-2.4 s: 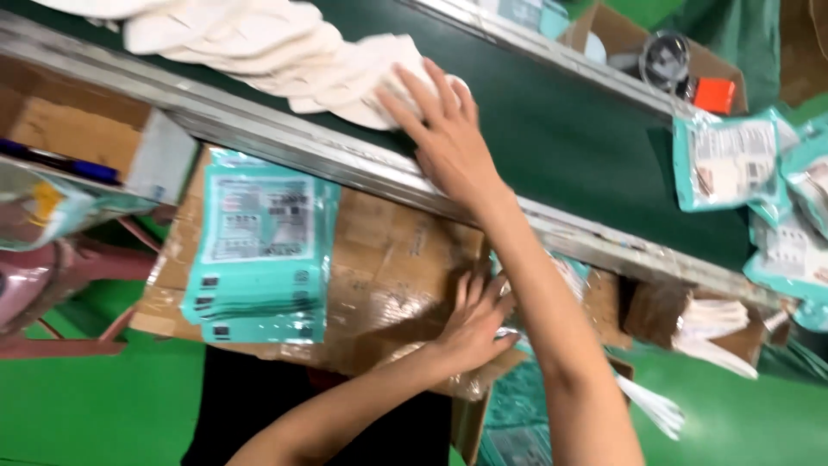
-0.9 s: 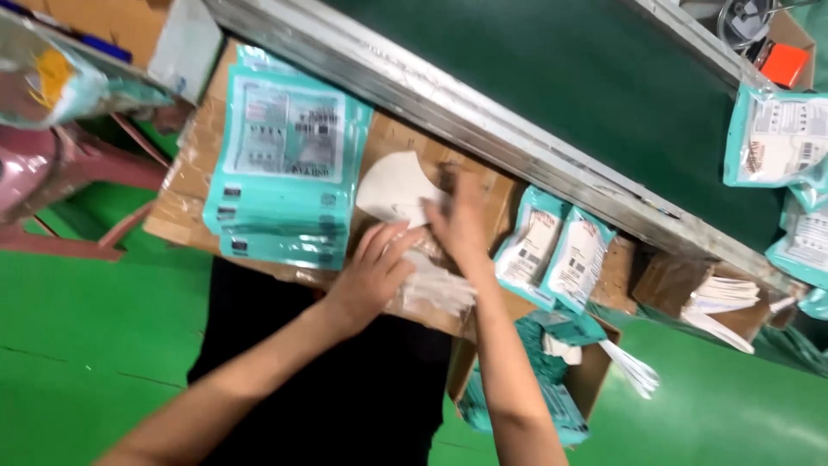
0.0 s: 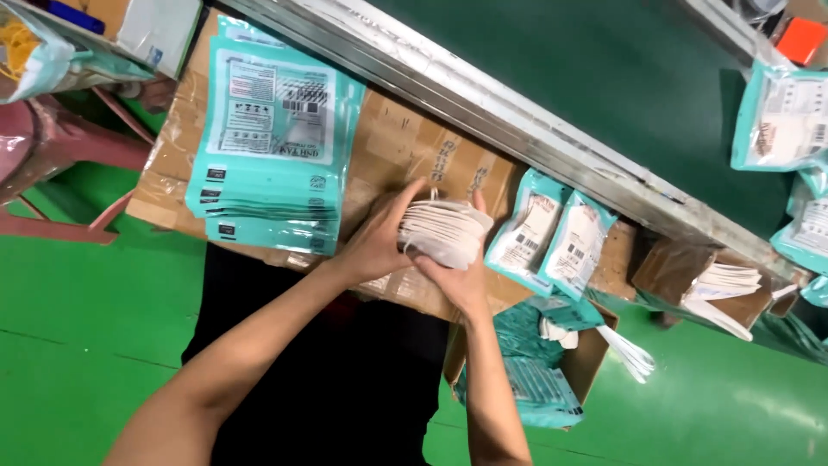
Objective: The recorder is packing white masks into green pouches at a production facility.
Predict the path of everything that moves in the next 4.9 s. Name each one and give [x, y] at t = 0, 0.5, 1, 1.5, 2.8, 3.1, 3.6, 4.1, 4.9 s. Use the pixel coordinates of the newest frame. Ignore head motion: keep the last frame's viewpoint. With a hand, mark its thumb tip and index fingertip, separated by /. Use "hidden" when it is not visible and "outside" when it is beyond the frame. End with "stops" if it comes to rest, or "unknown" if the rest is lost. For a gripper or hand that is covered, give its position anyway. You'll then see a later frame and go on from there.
stack of white masks: [444, 230] [449, 205] [381, 225] [426, 257] [452, 306] [443, 299] [480, 240] hidden hidden
green mask pouch: [274, 123] [284, 123] [319, 136] [409, 192] [469, 293] [458, 287] [502, 234] [517, 224] [517, 224]
stack of white masks: hidden hidden hidden hidden hidden hidden outside [489, 229] [427, 237]
left hand: [428, 255]/[419, 181] [298, 187]/[299, 175] [342, 192]/[343, 186] [393, 232]/[384, 202] [442, 253]/[442, 244] [447, 260]/[447, 248] [477, 172]/[477, 89] [476, 232]/[499, 217] [401, 266]/[386, 187]
right hand: [428, 253]/[465, 205] [473, 210]/[477, 187] [400, 212]/[402, 202] [453, 240]/[472, 223] [546, 269]/[547, 266] [519, 268]/[522, 254] [546, 228]/[567, 226] [490, 256]/[543, 212] [438, 243]/[442, 240]

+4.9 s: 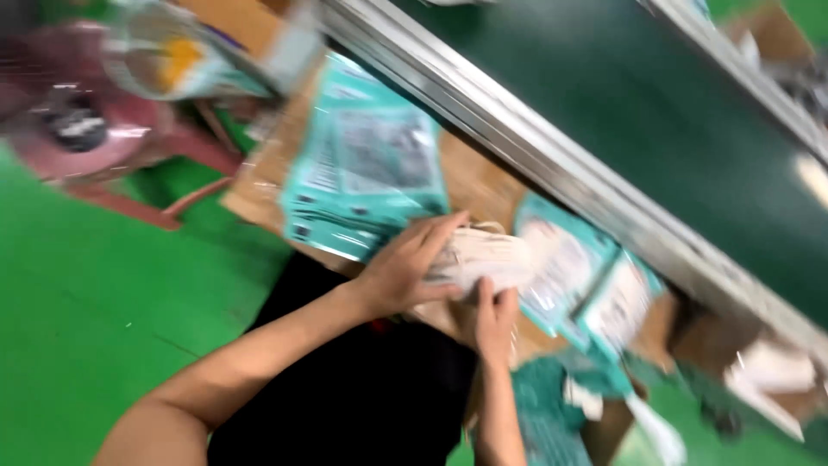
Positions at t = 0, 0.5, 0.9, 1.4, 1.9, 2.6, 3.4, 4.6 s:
stack of white masks: [481, 259] outside outside [266, 22] stops
stack of white masks: hidden outside outside [515, 305] [462, 293] [405, 219] [465, 272] hidden
green mask pouch: [382, 155] [382, 155] [382, 155] [382, 155] [382, 155] [386, 147] [497, 173] [522, 284]
left hand: [453, 282]/[454, 209] [358, 169]/[317, 109] [444, 21]/outside [474, 286]/[516, 270] [445, 310]/[453, 236] [365, 220]/[374, 202] [451, 232]/[459, 218] [514, 304]/[536, 267]
right hand: [478, 273]/[482, 272] outside [243, 63]/outside [493, 281]/[530, 246] [440, 309]/[503, 262] [425, 224]/[437, 201] [463, 257]/[479, 251] [517, 305]/[538, 285]

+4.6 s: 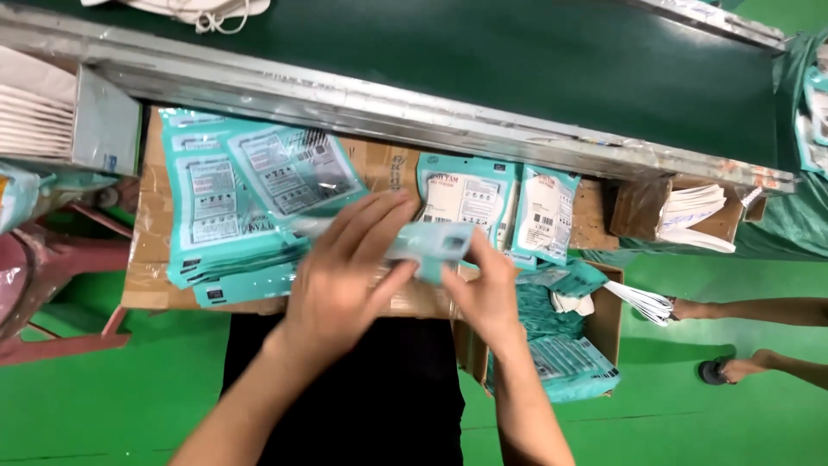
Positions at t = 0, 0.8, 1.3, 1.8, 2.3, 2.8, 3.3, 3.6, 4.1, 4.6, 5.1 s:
stack of white masks: hidden [397, 294] [439, 263] [470, 240] [495, 221] [539, 240] [539, 240] hidden hidden hidden hidden
green mask pouch: [408, 242] [410, 282] [425, 283] [454, 279] [504, 219] [501, 213] stops
stack of white masks: hidden hidden hidden hidden [320, 23] [364, 275] [372, 283] [392, 251] [430, 261] [388, 313] [395, 301]
green mask pouch: [295, 171] [295, 171] [295, 171] [295, 171] [295, 171] [295, 171] [295, 171] [295, 171] [325, 193] [355, 228] [347, 220]
left hand: [409, 263]/[407, 222] [372, 255]/[372, 250] [417, 284]/[414, 271] [437, 265]/[436, 261] [358, 54]/[354, 3] [337, 280]/[357, 245] unknown
right hand: [436, 257]/[445, 231] [468, 244]/[468, 240] [464, 264]/[463, 264] [472, 270]/[474, 270] [512, 236]/[571, 207] [385, 274]/[407, 241] [358, 312]/[398, 250] [402, 278]/[409, 264] [452, 272]/[457, 253] [417, 298]/[417, 282] [412, 289]/[414, 267]

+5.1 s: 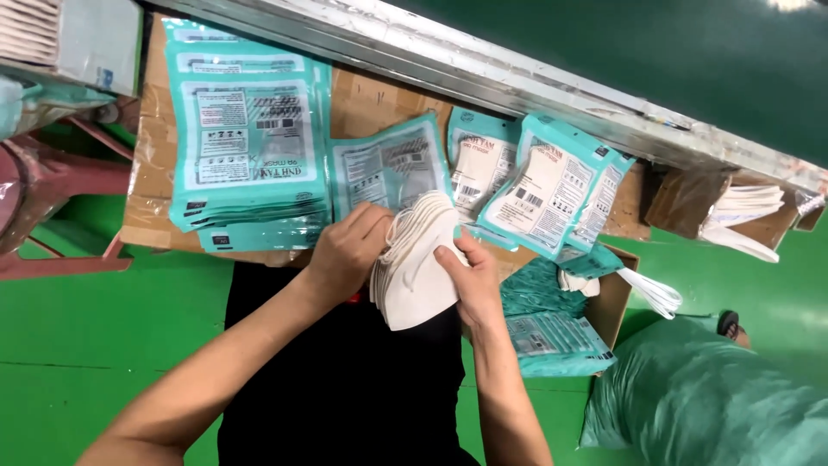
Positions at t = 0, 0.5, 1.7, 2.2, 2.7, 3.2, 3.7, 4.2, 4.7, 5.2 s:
stack of white masks: [418, 261] [451, 236] [426, 246] [421, 246] hidden hidden hidden hidden hidden hidden
green mask pouch: [391, 168] [448, 149] [432, 223] [440, 234] [474, 200] outside stops
stack of white masks: hidden hidden hidden outside outside [443, 39] [409, 218] [410, 223] [425, 190] [309, 205]
green mask pouch: [252, 140] [252, 140] [252, 140] [252, 140] [252, 140] [252, 140] [252, 140] [252, 140] [252, 140] [242, 126]
left hand: [387, 230]/[388, 224] [397, 232]/[381, 201] [381, 198]/[383, 186] [385, 205]/[384, 201] [458, 187]/[454, 157] [439, 62]/[463, 39] [401, 260]/[374, 165] [394, 240]/[379, 173] [327, 212]/[328, 186] [270, 197]/[276, 179]
right hand: [438, 251]/[443, 227] [468, 219]/[474, 206] [505, 201]/[510, 191] [503, 199]/[500, 200] [502, 193]/[501, 189] [505, 153]/[568, 87] [405, 250]/[457, 174] [405, 253]/[450, 162] [455, 199]/[457, 176] [346, 174]/[335, 148]

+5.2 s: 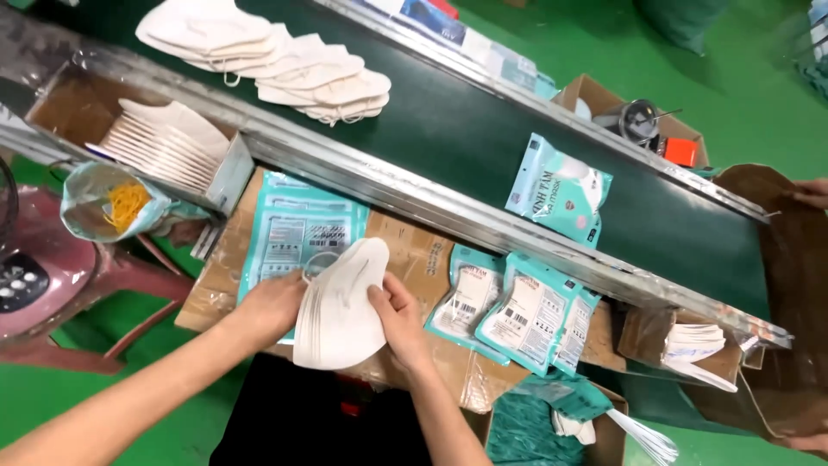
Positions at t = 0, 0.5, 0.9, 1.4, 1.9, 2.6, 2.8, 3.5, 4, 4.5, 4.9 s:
stack of white masks: [343, 307] [365, 309] [402, 301] [390, 269] [400, 293] [417, 338] [423, 334] hidden hidden hidden hidden
green mask pouch: [300, 249] [322, 250] [387, 229] [350, 228] [395, 314] [434, 332] [429, 327] [585, 200] [531, 182] stops
stack of white masks: [323, 80] [323, 80] [323, 80] [323, 80] [323, 80] [323, 80] [323, 80] [416, 137] [461, 319] [412, 333] [416, 301]
left hand: [306, 303]/[314, 290] [337, 286]/[340, 274] [377, 299]/[370, 285] [380, 291]/[378, 278] [414, 325]/[416, 300] [404, 303]/[404, 293] [416, 309]/[416, 302] [433, 180]/[429, 127] [432, 356]/[437, 284] [400, 349]/[398, 304] [339, 288]/[339, 278]
right hand: [373, 288]/[366, 269] [381, 293]/[385, 280] [417, 290]/[425, 284] [409, 307]/[401, 302] [435, 341]/[445, 321] [483, 309]/[483, 303] [469, 314]/[464, 314] [613, 225]/[623, 224] [445, 350]/[463, 311] [401, 362]/[441, 309] [443, 309]/[441, 293]

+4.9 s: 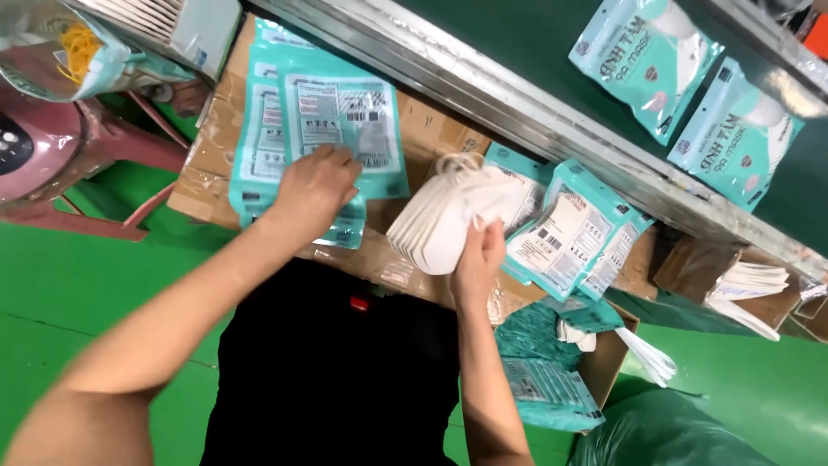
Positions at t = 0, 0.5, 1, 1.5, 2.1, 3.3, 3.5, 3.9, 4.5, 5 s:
stack of white masks: [453, 217] [404, 212] [446, 228] [456, 184] hidden [468, 274] [539, 234] hidden hidden hidden
green mask pouch: [343, 129] [357, 130] [474, 117] [416, 110] [492, 236] [484, 253] [560, 223] [699, 81] stops
stack of white masks: hidden hidden hidden hidden hidden outside outside outside [449, 260] [517, 256]
green mask pouch: hidden hidden [455, 129] [455, 129] [455, 129] [455, 129] [455, 129] [455, 129] [455, 129] [427, 131]
left hand: [356, 187]/[356, 175] [364, 188]/[372, 179] [404, 205]/[390, 173] [426, 203]/[427, 189] [465, 239]/[472, 209] [476, 238]/[475, 224] [526, 183]/[526, 140] [509, 53]/[533, 34] [426, 293]/[420, 203] [432, 179]/[438, 166]
right hand: [477, 220]/[477, 201] [427, 196]/[424, 189] [478, 207]/[489, 188] [463, 236]/[453, 224] [476, 252]/[490, 232] [506, 246]/[502, 234] [575, 211]/[592, 207] [588, 177]/[647, 132] [434, 276]/[482, 226] [530, 271]/[538, 254]

